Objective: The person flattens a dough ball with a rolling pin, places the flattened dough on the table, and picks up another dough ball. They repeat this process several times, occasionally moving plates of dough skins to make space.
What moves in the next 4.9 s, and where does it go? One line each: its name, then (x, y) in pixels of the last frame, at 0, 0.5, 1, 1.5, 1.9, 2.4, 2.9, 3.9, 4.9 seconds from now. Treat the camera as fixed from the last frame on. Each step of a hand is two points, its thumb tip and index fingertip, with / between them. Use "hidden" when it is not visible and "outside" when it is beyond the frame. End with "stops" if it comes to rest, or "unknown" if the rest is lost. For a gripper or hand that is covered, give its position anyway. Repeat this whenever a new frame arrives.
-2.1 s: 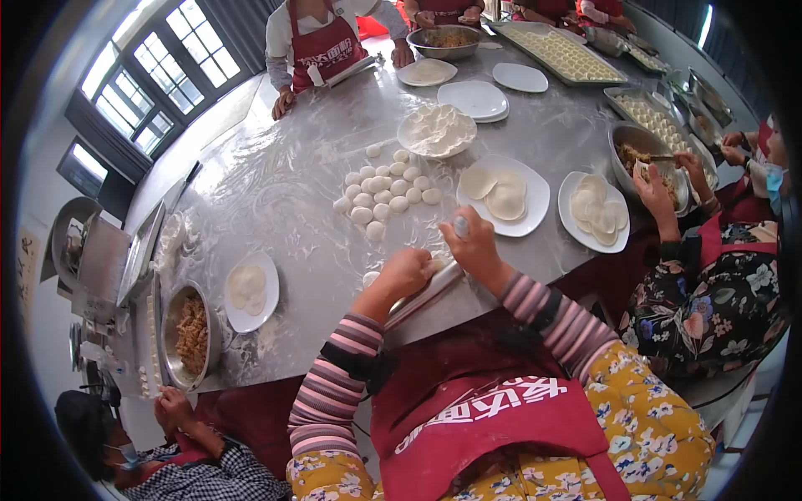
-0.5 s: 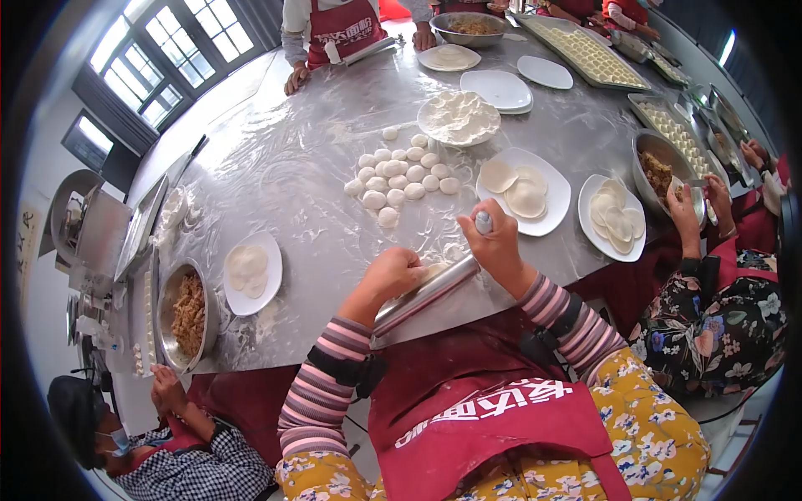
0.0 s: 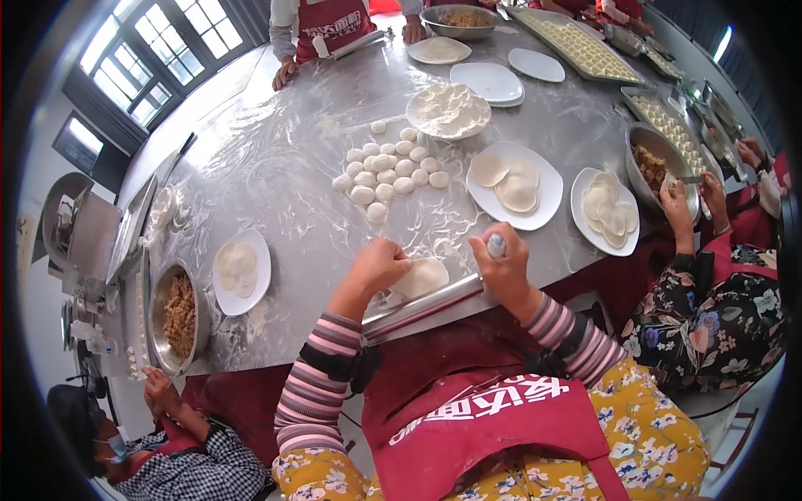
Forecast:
metal rolling pin with upright handle: (429, 306) (420, 292) (415, 293) (409, 292) (406, 284) (409, 293) (440, 277) (448, 296) (437, 305)
white dough piece: (422, 277) (416, 272) (417, 268) (417, 268) (417, 268) (438, 295) (517, 201) stops
white dough piece: (366, 276) (366, 276) (366, 276) (366, 276) (366, 276) (366, 276) hidden hidden (426, 272)
left hand: (406, 264)/(401, 266) (400, 267)/(394, 270) (442, 321)/(436, 314) (466, 334)/(452, 294) (462, 328)/(453, 290) (452, 333)/(454, 311) (435, 257)/(427, 257) (452, 208)/(437, 183) (426, 264)/(422, 257)
right hand: (473, 238)/(488, 238) (455, 218)/(471, 213) (454, 215)/(470, 215) (446, 209)/(462, 210) (431, 193)/(446, 190) (450, 217)/(466, 217) (455, 223)/(473, 219) (473, 248)/(489, 239) (471, 250)/(486, 247)

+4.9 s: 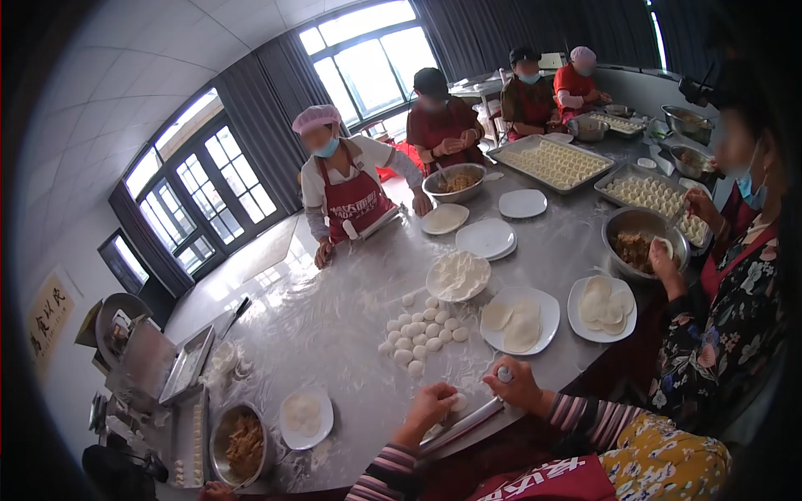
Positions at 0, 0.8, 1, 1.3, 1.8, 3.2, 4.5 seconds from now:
metal rolling pin with upright handle: (465, 423) (459, 414) (462, 419) (456, 410) (458, 405) (456, 409) (460, 427)
right hand: (484, 380)/(495, 374) (469, 365)/(468, 360) (478, 364)/(486, 360) (460, 355)/(468, 352) (458, 349)/(466, 347) (461, 349)/(469, 347) (482, 372)/(493, 364)

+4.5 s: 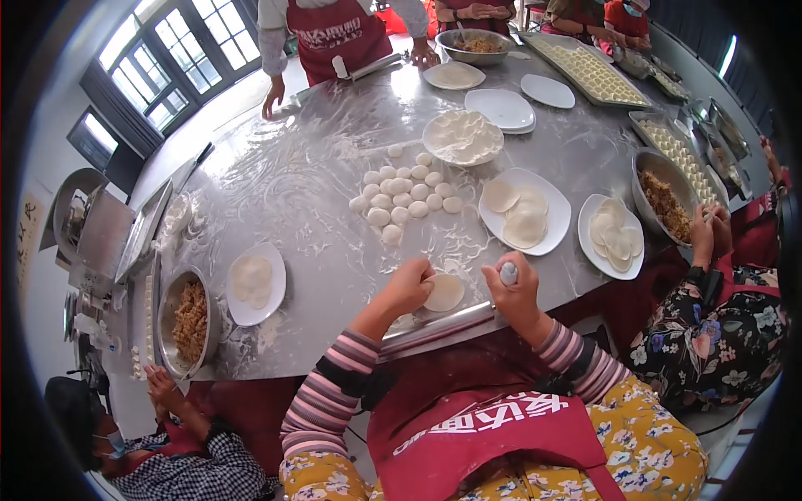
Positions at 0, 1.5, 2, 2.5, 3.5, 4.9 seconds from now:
white dough piece: (442, 292) (443, 292) (527, 225) stops
left hand: (431, 278)/(430, 278) (448, 279)/(443, 274) (406, 171)/(400, 161) (435, 207)/(435, 185) (452, 236)/(469, 217) (426, 293)/(424, 289)
right hand: (482, 262)/(498, 256) (486, 286)/(502, 281) (485, 288)/(502, 276) (482, 288)/(499, 273) (481, 281)/(501, 272) (476, 257)/(490, 257)

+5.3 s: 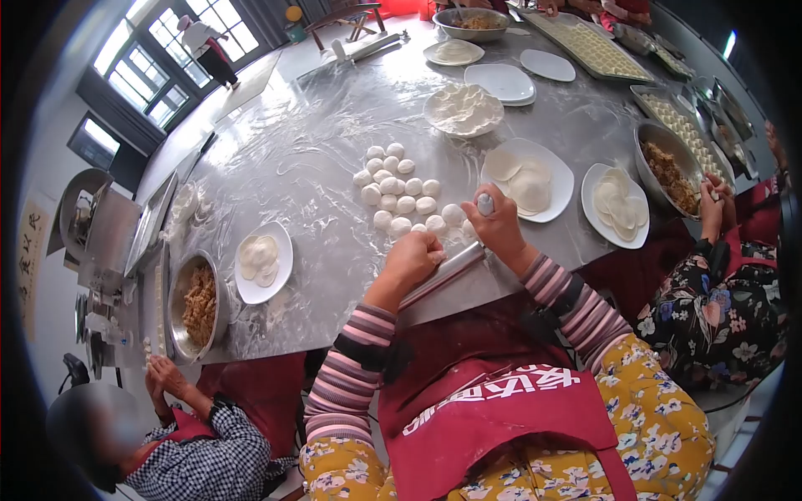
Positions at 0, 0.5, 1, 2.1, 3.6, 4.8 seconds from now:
metal rolling pin with upright handle: (441, 276) (445, 292) (445, 298) (446, 280) (439, 274) (459, 297)
white dough piece: (439, 259) (441, 267) (443, 268) (442, 254) (441, 251) (523, 188)
right hand: (468, 209)/(482, 203) (487, 232)/(502, 227) (484, 241)/(499, 238) (473, 214)/(490, 206) (463, 205)/(480, 194) (494, 254)/(511, 250)

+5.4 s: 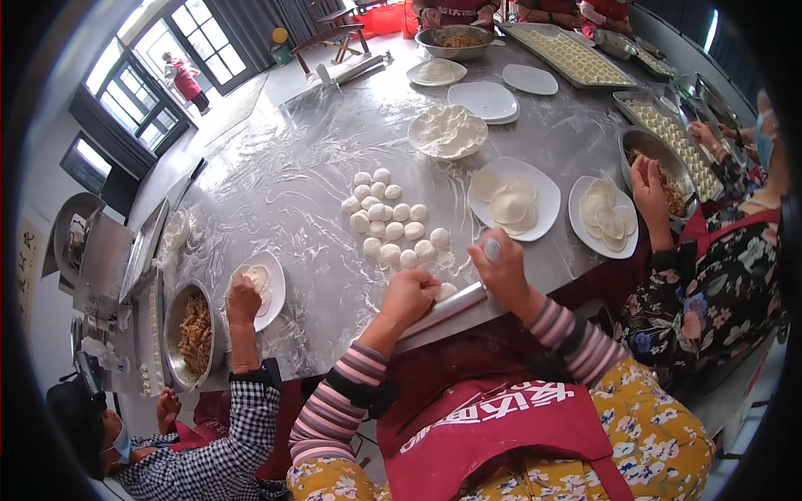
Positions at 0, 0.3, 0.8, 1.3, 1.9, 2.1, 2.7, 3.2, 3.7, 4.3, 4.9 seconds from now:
metal rolling pin with upright handle: (441, 311) (438, 308) (435, 306) (436, 305) (440, 325) (439, 323) (438, 311) (440, 314) (438, 314) (466, 311) (455, 319)
white dough piece: (445, 292) (443, 284) (439, 287) (440, 286) (440, 295) (441, 284) (443, 287) (442, 289) (437, 291) (481, 226) (513, 212)
left hand: (437, 289)/(435, 287) (439, 280)/(434, 280) (433, 282)/(427, 281) (431, 283)/(428, 282) (430, 282)/(425, 278) (425, 282)/(422, 283) (433, 286)/(430, 289) (435, 285)/(427, 285) (427, 283)/(428, 282) (493, 216)/(487, 212) (446, 246)/(441, 233)
right hand: (471, 249)/(485, 244) (466, 243)/(481, 239) (463, 243)/(477, 235) (463, 240)/(477, 235) (482, 271)/(499, 268) (482, 268)/(497, 264) (469, 252)/(485, 244) (472, 254)/(488, 248) (470, 255)/(487, 249) (482, 276)/(496, 266) (484, 272)/(500, 265)

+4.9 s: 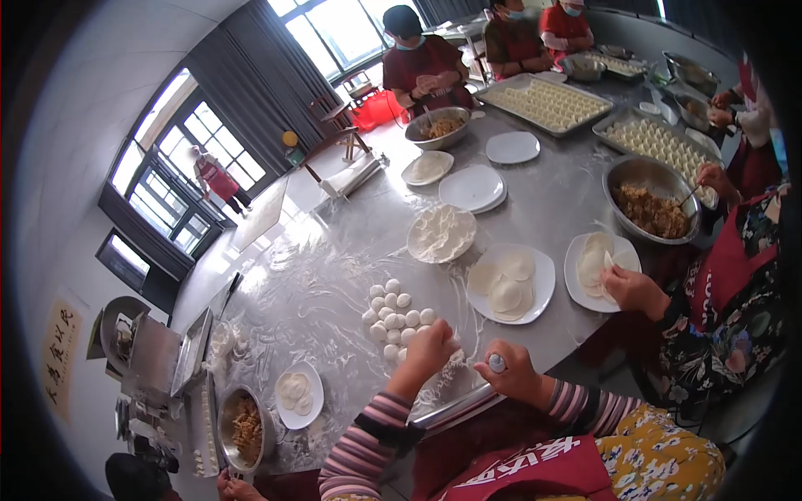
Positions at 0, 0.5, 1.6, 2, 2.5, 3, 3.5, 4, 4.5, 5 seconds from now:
metal rolling pin with upright handle: (455, 410) (441, 398) (449, 412) (449, 407) (446, 412) (444, 416) (446, 413) (446, 411) (446, 409) (440, 399)
white dough piece: (452, 343) (442, 375) (454, 385) (451, 383) (451, 383) (449, 386) (452, 386) (450, 384) stops
left hand: (450, 344)/(444, 334) (446, 376)/(443, 375) (441, 386)/(441, 381) (444, 382)/(442, 379) (441, 383)/(438, 381) (439, 380)/(439, 378) stops
right hand: (478, 366)/(490, 358) (451, 341)/(462, 330) (469, 356)/(481, 346) (468, 354)/(480, 340) (471, 359)/(481, 348) (476, 361)/(488, 352) (474, 358)/(487, 350) (473, 355)/(485, 347) (471, 355)/(483, 348) (457, 339)/(468, 333)

